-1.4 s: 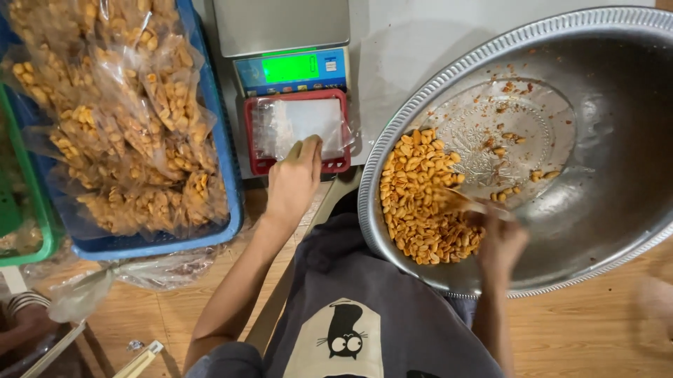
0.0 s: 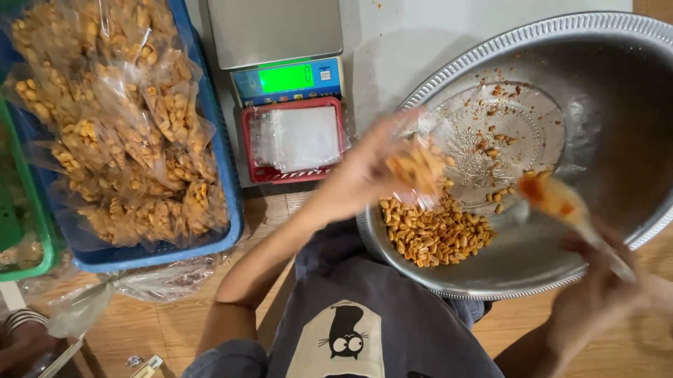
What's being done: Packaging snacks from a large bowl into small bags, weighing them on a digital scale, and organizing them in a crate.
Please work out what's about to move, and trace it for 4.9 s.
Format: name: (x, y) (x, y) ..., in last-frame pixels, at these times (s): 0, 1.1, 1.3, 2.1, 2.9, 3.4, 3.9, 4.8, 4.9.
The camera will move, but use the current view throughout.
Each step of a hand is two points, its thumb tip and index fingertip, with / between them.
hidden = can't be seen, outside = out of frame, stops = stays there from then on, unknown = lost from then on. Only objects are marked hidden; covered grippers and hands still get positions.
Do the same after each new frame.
white plastic spoon: (573, 215) (479, 197) (477, 196) (531, 210) (563, 193) (559, 204) (513, 199) (499, 177) (497, 182)
small clear snack bag: (419, 163) outside outside outside outside (422, 222) (300, 34) (12, 151) outside
small clear snack bag: hidden hidden (303, 149) (355, 133) (285, 4) (285, 4) (285, 4) (29, 151) (17, 145)
left hand: (422, 185)/(422, 108) (307, 160)/(314, 151) (317, 161)/(310, 159) (376, 159)/(362, 100) outside (441, 206)/(468, 158) outside/(301, 8) (60, 125)/(68, 136) (58, 121)/(16, 139)
right hand: (598, 246)/(573, 239) (517, 206)/(496, 200) (523, 206)/(500, 200) (547, 275)/(577, 264) (601, 243)/(591, 210) (597, 242)/(582, 213) (546, 226)/(534, 207) (538, 201)/(527, 182) (535, 204)/(522, 186)

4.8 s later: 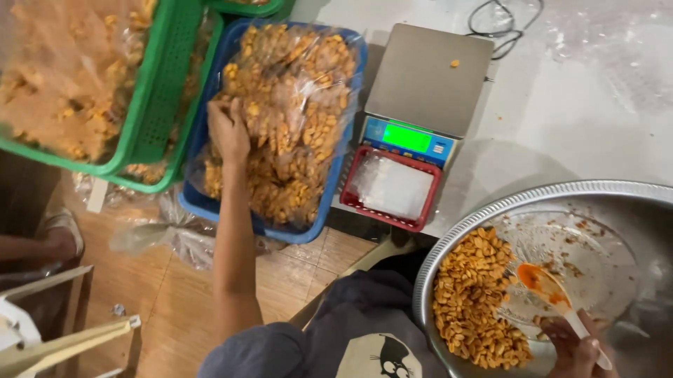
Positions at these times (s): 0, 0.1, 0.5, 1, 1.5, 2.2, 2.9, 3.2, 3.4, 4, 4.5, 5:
white plastic spoon: (557, 299) (553, 303) (570, 317) (574, 335) (510, 266) (495, 297) (554, 334) (550, 335) (617, 352) (490, 288) (527, 307) (537, 309)
small clear snack bag: hidden hidden hidden hidden hidden hidden (499, 261) (514, 302) (510, 262) (422, 96) stops
single seasoned peanut: (454, 64) (454, 64) (454, 64) (449, 81) hidden hidden hidden hidden hidden hidden hidden hidden
left hand: (235, 99)/(230, 108) (229, 96)/(194, 95) (431, 57)/(435, 41) (443, 84)/(447, 82) (510, 217)/(527, 188) (402, 204)/(402, 201) (493, 274)/(487, 283) (519, 326)/(556, 292) (510, 293)/(544, 217) (423, 153)/(429, 127) (395, 200)/(397, 194) (406, 196)/(399, 193)
right hand: (593, 337)/(583, 317) (588, 340)/(577, 318) (602, 356)/(592, 334) (604, 370)/(592, 349) (526, 290)/(524, 273) (519, 310)/(498, 298) (609, 371)/(574, 350) outside/(559, 369) outside (520, 303)/(500, 291) (564, 330)/(545, 318) (575, 332)/(555, 314)

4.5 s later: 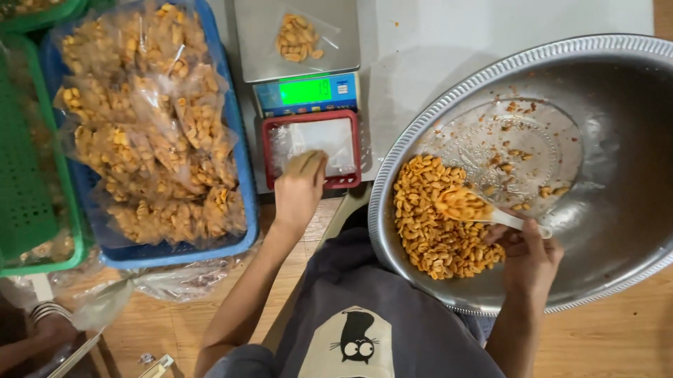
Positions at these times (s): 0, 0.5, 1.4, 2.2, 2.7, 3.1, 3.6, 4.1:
white plastic spoon: (487, 213) (496, 211) (502, 215) (495, 240) (563, 226) (556, 226) (549, 225) (462, 220)
small clear snack bag: (302, 38) (302, 38) (302, 38) (302, 38) (302, 38) outside (207, 163) (211, 179)
small clear snack bag: hidden (329, 150) (328, 154) (411, 204) (315, 77) (295, 33) stops
left hand: (324, 162)/(323, 155) (330, 155)/(319, 156) (318, 164)/(319, 158) (425, 214)/(422, 153) (308, 49)/(311, 24) outside (226, 172)/(214, 163) (339, 167)/(337, 158)
right hand: (525, 221)/(506, 217) (536, 220)/(514, 209) (540, 224)/(518, 216) (524, 287)/(516, 271) (597, 280)/(589, 246) unknown

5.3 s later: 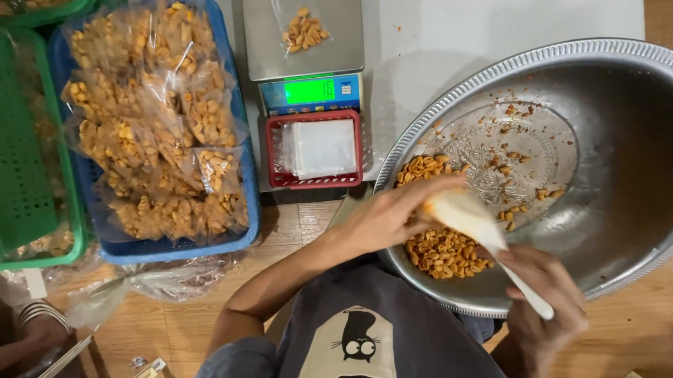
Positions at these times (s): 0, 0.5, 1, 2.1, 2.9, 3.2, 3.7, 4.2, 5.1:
white plastic spoon: (486, 233) (473, 207) (448, 195) (599, 226) (563, 220) (566, 229) (562, 232) (539, 217) (481, 227)
small clear snack bag: (303, 29) (303, 29) (248, 16) (391, 158) (316, 42) (316, 42) (316, 42) (289, 58) hidden
small clear snack bag: (426, 210) (317, 46) (305, 31) (305, 31) (283, 21) (435, 171) (428, 177) (281, 53) hidden
left hand: (439, 228)/(455, 181) (301, 24)/(308, 26) (268, 11)/outside (374, 136)/(393, 123) (274, 13)/outside (447, 161)/(469, 135) (424, 152)/(450, 167) (262, 37)/(234, 20) (332, 175)/(334, 153)
right hand: (513, 276)/(513, 269) (504, 211)/(483, 216) (476, 196)/(456, 194) (649, 286)/(629, 246) (606, 254)/(589, 231) (608, 264)/(589, 239) (600, 263)/(583, 241) (582, 243)/(563, 216) (490, 220)/(484, 241)

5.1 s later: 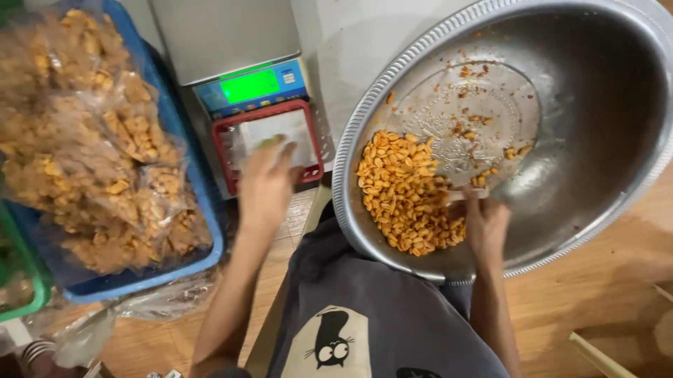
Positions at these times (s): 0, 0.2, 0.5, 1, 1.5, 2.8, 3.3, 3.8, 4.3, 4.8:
white plastic spoon: (454, 195) (428, 188) (449, 185) (455, 209) (480, 204) (509, 220) (548, 219) (516, 210) (435, 191) (472, 209)
small clear snack bag: hidden hidden hidden (368, 179) (394, 172) (435, 180) (409, 186) (208, 22) stops
left hand: (295, 168)/(291, 145) (300, 164)/(299, 149) (288, 164)/(288, 157) (356, 203)/(363, 208) (403, 191)/(385, 195) (457, 208)/(446, 201) (398, 182)/(394, 112) (245, 41)/(249, 17) (291, 163)/(286, 160) (311, 204)/(341, 180)
right hand: (461, 187)/(459, 208) (450, 181)/(436, 190) (490, 189)/(467, 182) (498, 212)/(471, 218) (526, 207)/(500, 205) (549, 227)/(517, 226) (575, 285)/(595, 261) (548, 225)/(533, 212) (471, 190)/(456, 192) (512, 212)/(491, 210)

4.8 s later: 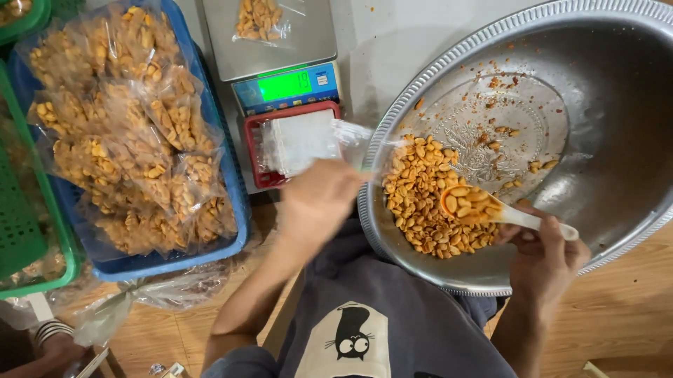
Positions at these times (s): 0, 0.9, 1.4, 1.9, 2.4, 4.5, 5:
white plastic spoon: (500, 213) (536, 198) (500, 199) (517, 201) (454, 196) hidden hidden
small clear snack bag: (261, 20) (261, 20) (233, 13) (119, 169) (179, 193) hidden hidden
small clear snack bag: (363, 147) (299, 99) (280, 43) (280, 43) (280, 43) outside (142, 158)
left hand: (338, 196)/(368, 175) (292, 86)/(308, 84) outside (125, 182)/(114, 164) (330, 160)/(325, 147) outside (149, 184)/(100, 177)
right hand: (541, 219)/(519, 215) (566, 220)/(553, 206) (533, 205)/(514, 197) (554, 210)/(534, 198) (485, 193)/(468, 196) unknown

